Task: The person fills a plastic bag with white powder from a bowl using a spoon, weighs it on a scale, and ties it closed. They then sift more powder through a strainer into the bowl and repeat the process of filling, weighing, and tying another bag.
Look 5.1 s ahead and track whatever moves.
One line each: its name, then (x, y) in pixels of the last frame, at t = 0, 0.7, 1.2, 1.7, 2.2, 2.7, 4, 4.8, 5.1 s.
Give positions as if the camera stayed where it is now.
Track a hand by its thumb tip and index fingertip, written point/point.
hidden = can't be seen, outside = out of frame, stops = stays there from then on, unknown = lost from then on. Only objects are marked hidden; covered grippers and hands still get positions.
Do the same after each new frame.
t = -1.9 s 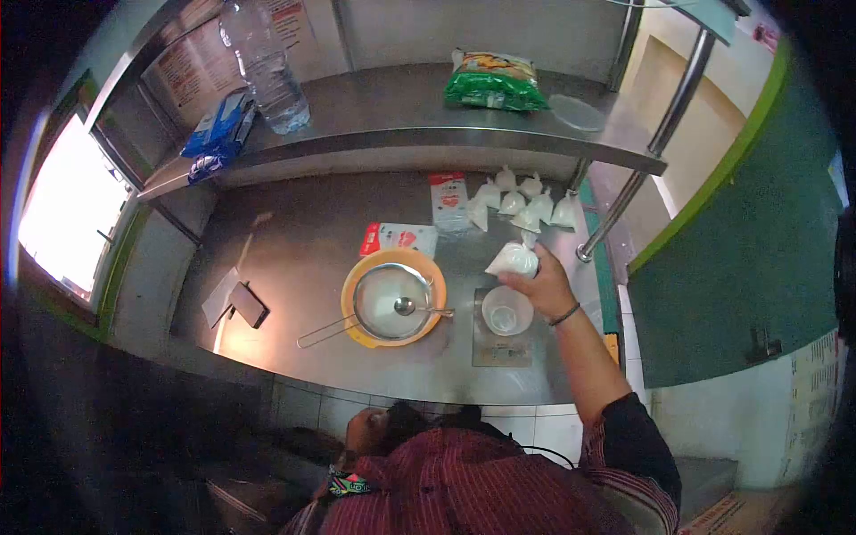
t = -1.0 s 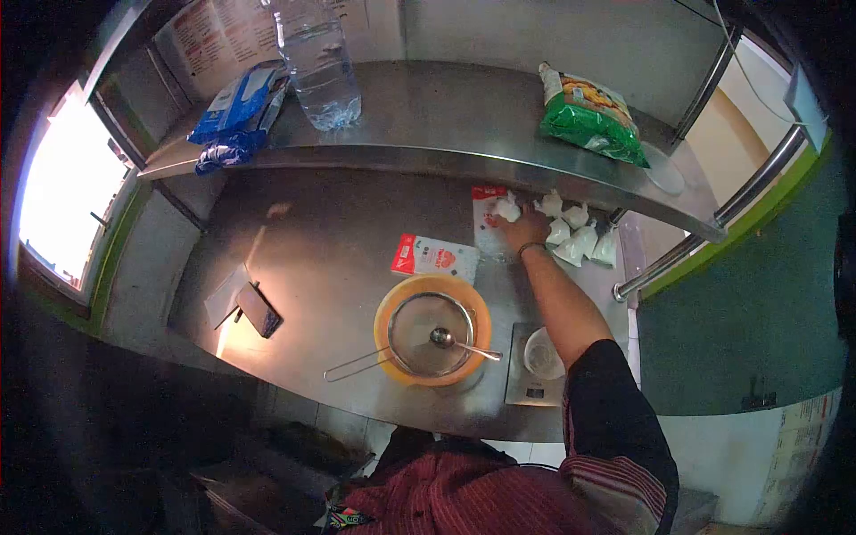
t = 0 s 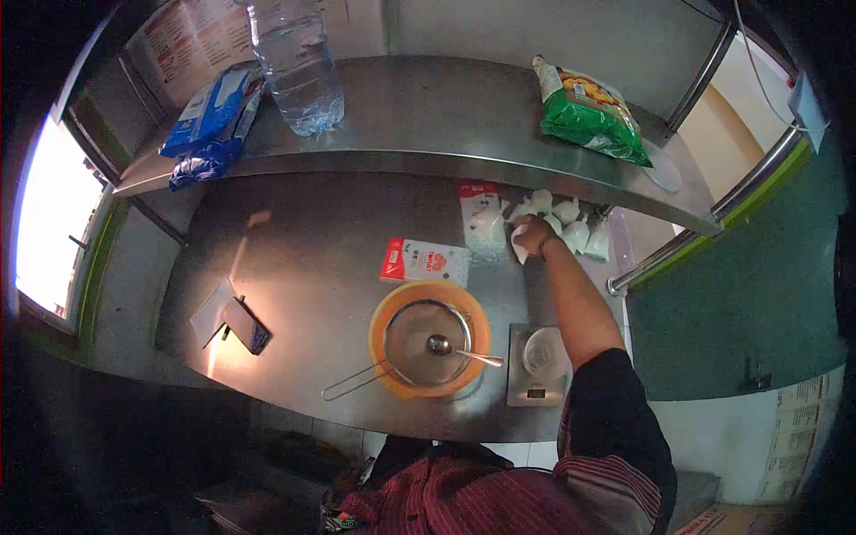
small tied bag of white powder: (487, 222) (486, 215) (489, 215) (526, 284) (526, 293) (520, 302) (528, 292) stops
small tied bag of white powder: (520, 245) (491, 285) stops
left hand: (360, 454)/(357, 460) (362, 453)/(359, 460) (363, 451)/(360, 457) (364, 448)/(360, 454) (367, 449)/(363, 456) (369, 453)/(366, 460) (582, 464)/(595, 399) (378, 402)/(363, 361) (373, 388)/(361, 374)
right hand: (516, 234)/(517, 222) (480, 219)/(491, 197) (484, 222)/(496, 205) (531, 275)/(539, 273) (511, 272)/(505, 256) (511, 290)/(519, 269) (610, 385)/(570, 359) (481, 392)/(512, 369) (474, 355)/(496, 343)

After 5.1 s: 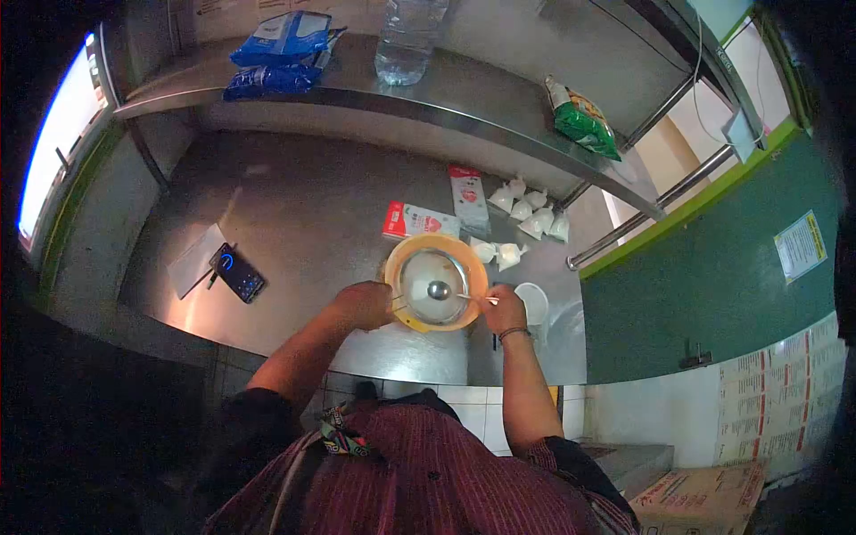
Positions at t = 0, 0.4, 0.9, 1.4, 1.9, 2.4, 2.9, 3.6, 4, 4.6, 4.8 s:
metal mesh strainer: (433, 286) (440, 278) (439, 271) (437, 271) (435, 271) (445, 279) (437, 263) (414, 253) (403, 247) (409, 234) (409, 237)
metal spoon: (459, 294) (465, 301) (462, 292) (460, 291) (463, 296) (468, 291) (462, 298) (482, 308) (474, 291) (440, 299) (436, 303)
left hand: (395, 318)/(380, 308) (394, 313)/(388, 305) (399, 312)/(394, 303) (398, 313)/(395, 299) (394, 316)/(397, 300) (401, 315)/(408, 299) (400, 310)/(405, 296) (392, 307)/(396, 300) (387, 312)/(388, 299) (395, 294)/(396, 292) (392, 296)/(394, 293)
right hand: (476, 295)/(493, 287) (482, 317)/(486, 314) (477, 323)/(476, 315) (476, 322)/(477, 314) (479, 322)/(479, 315) (486, 323)/(487, 314) (481, 330)/(480, 322) (497, 330)/(493, 324) (489, 308)/(486, 301) (455, 307)/(452, 308) (451, 304)/(446, 308)

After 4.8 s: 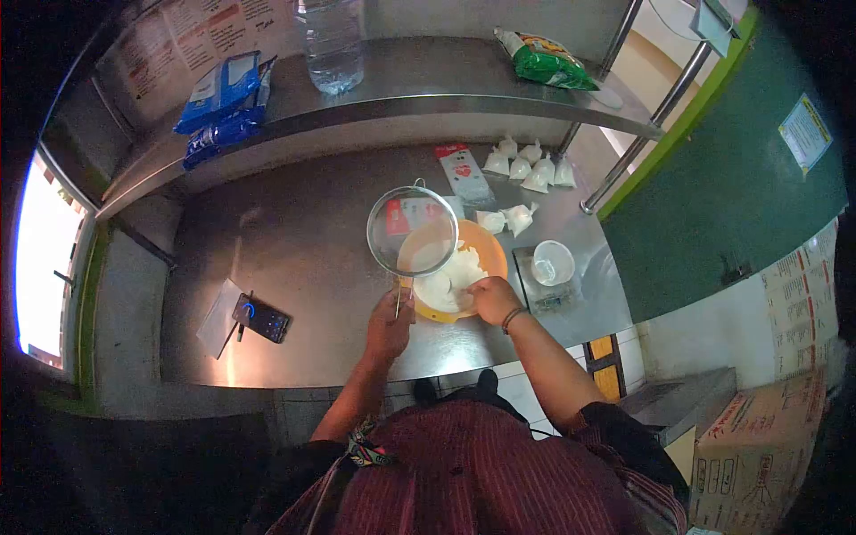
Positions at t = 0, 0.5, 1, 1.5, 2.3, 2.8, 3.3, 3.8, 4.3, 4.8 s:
metal mesh strainer: (412, 231) (413, 230) (415, 239) (414, 245) (445, 250) (546, 241) (562, 246) (551, 250) (553, 253) (558, 253)
metal spoon: (457, 289) (474, 291) (479, 292) (477, 293) (473, 268) (569, 264) (581, 264) (582, 263) (583, 267) (585, 270)
left hand: (408, 297)/(411, 293) (401, 303)/(402, 288) (396, 306)/(396, 289) (396, 309)/(395, 293) (427, 316)/(429, 309) (524, 299)/(521, 290) (551, 298)/(545, 290) (540, 306)/(536, 298) (543, 305)/(537, 299) (551, 307)/(544, 301)
right hand: (471, 287)/(469, 292) (501, 295)/(497, 306) (507, 297)/(500, 307) (506, 299)/(499, 302) (507, 277)/(499, 283) (593, 279)/(586, 281) (600, 275)/(594, 275) (602, 281)/(596, 268) (601, 286)/(597, 272) (600, 289)/(595, 275)

